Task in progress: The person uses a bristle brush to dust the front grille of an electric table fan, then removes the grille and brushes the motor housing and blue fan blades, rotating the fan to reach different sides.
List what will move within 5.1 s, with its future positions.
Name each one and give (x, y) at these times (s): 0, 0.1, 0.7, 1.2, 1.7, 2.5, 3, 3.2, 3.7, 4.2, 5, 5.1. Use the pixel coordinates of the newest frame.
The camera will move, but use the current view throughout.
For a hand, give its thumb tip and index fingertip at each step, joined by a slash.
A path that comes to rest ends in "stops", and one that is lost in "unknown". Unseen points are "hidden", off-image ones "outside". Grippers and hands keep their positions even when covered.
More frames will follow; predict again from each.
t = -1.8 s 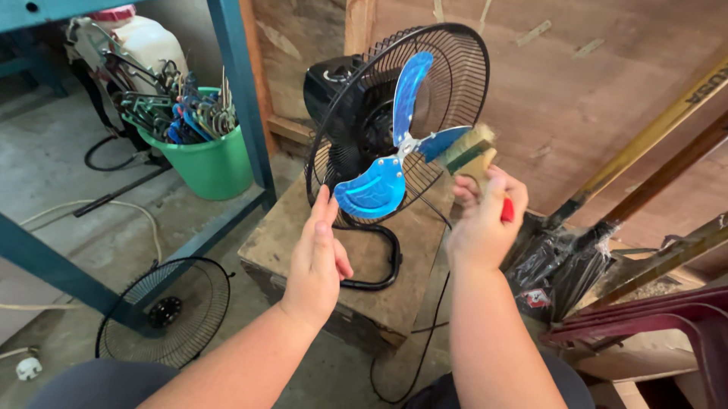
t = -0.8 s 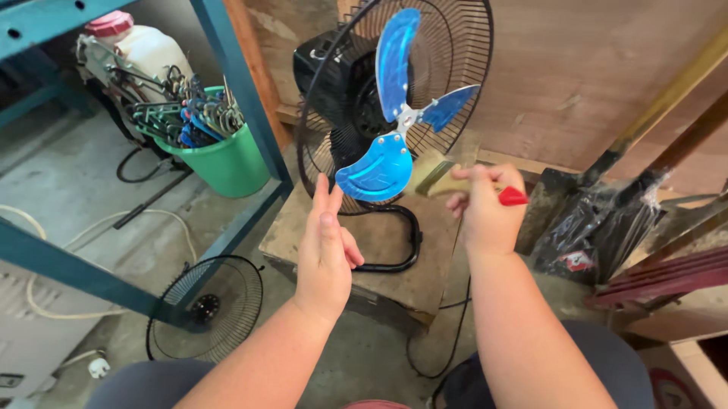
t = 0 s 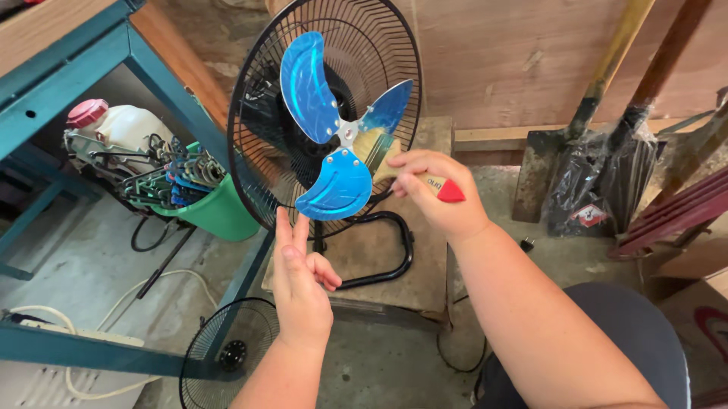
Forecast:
wooden paintbrush with red-tipped handle: (400, 166) (407, 179) (408, 173) (402, 176) (402, 175) (402, 173) (403, 176) (423, 184) (399, 181) (448, 171) (436, 101) (441, 104)
black table fan with blue blades: (339, 134) (342, 135) (340, 135) (340, 134) (340, 131) (338, 133) (337, 133) (336, 131) (331, 131) (324, 138) stops
left hand: (284, 245)/(280, 212) (285, 247)/(281, 211) (282, 248)/(278, 212) (281, 244)/(278, 210) (285, 244)/(281, 210) (287, 241)/(282, 208) (286, 240)/(280, 207) (286, 241)/(281, 207) (288, 242)/(283, 208) (293, 237)/(282, 207) (333, 245)/(329, 227) (336, 231)/(330, 217)
right hand: (411, 180)/(408, 182) (407, 184)/(406, 186) (416, 189)/(413, 189) (409, 194)/(406, 193) (404, 190)/(401, 192) (401, 194)/(404, 187) (407, 192)/(406, 190) (413, 183)/(419, 188) (391, 196)/(393, 190) (439, 169)/(447, 171) (436, 102)/(440, 103) (440, 101)/(443, 101)

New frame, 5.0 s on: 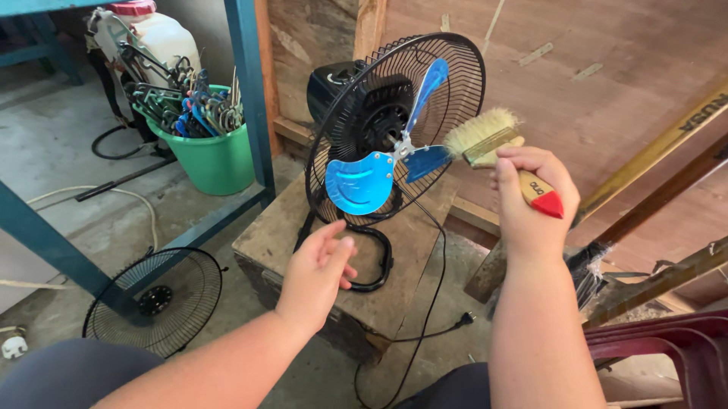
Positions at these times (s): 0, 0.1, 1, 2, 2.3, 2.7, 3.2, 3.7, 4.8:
wooden paintbrush with red-tipped handle: (505, 159) (505, 163) (491, 170) (447, 205) (418, 206) (417, 214) (410, 196) (430, 212) (450, 208)
black table fan with blue blades: (391, 145) (395, 145) (416, 140) (344, 141) (354, 142) (352, 144) (354, 146) (362, 146) (363, 146)
left hand: (349, 242)/(344, 223) (357, 230)/(347, 215) (352, 210)/(352, 202) (266, 161)/(267, 138) (259, 178)/(234, 143) (303, 175)/(297, 143) (290, 163)/(296, 152) (296, 163)/(301, 154) (297, 162)/(299, 156)
right hand: (505, 161)/(508, 163) (505, 161)/(508, 162) (500, 183)/(509, 180) (448, 223)/(457, 222) (410, 231)/(419, 225) (422, 230)/(425, 226) (406, 219)/(411, 211) (426, 227)/(431, 222) (438, 222)/(441, 224)

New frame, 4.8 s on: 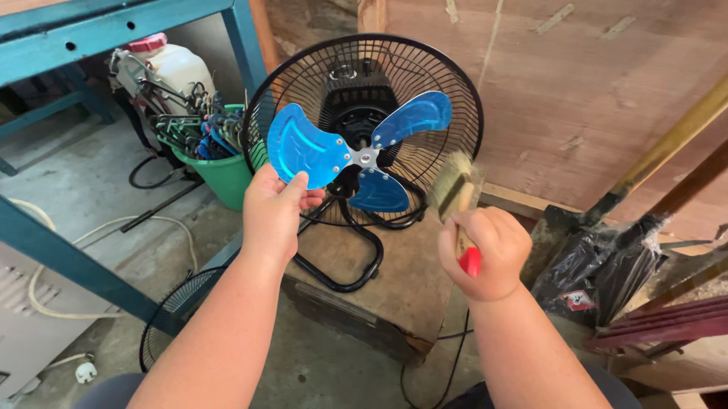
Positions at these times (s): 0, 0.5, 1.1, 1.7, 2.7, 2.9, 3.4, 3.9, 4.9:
wooden paintbrush with red-tipped handle: (461, 207) (442, 207) (501, 228) (441, 251) (434, 266) stops
left hand: (303, 173)/(305, 167) (306, 173)/(305, 165) (302, 208)/(303, 190) (299, 287)/(298, 257) (299, 307)/(309, 266) stops
right hand: (450, 222)/(453, 224) (432, 222)/(436, 228) (504, 228)/(510, 234) (438, 255)/(444, 254) (429, 268)/(434, 262) stops

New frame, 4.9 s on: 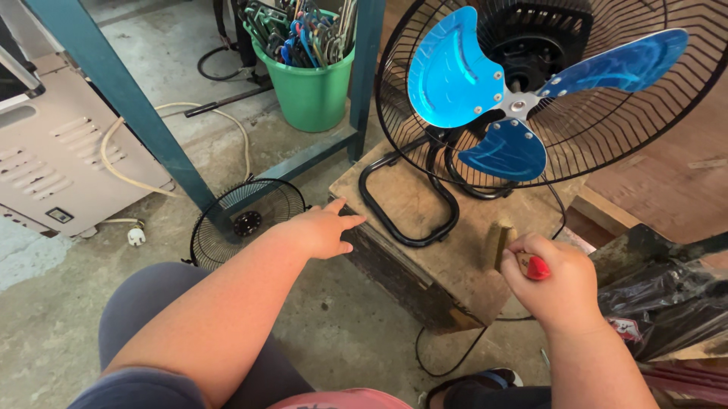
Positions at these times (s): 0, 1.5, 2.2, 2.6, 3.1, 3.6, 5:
wooden paintbrush with red-tipped handle: (512, 253) (513, 251) (513, 250) (512, 250) (527, 252) (630, 243) (644, 247)
black table fan with blue blades: (519, 100) (519, 100) (519, 100) (519, 100) (519, 100) (519, 100) (504, 95)
left hand: (348, 250)/(365, 217) (348, 248)/(365, 217) (347, 249)/(366, 217) (348, 248)/(365, 217) (354, 216)/(353, 205) (420, 203)/(421, 175) (455, 150)/(444, 140)
right hand: (504, 254)/(512, 249) (504, 254)/(512, 249) (505, 253)/(514, 249) (505, 253)/(513, 248) (518, 254)/(530, 251) (627, 247)/(642, 252) (655, 254)/(666, 256)

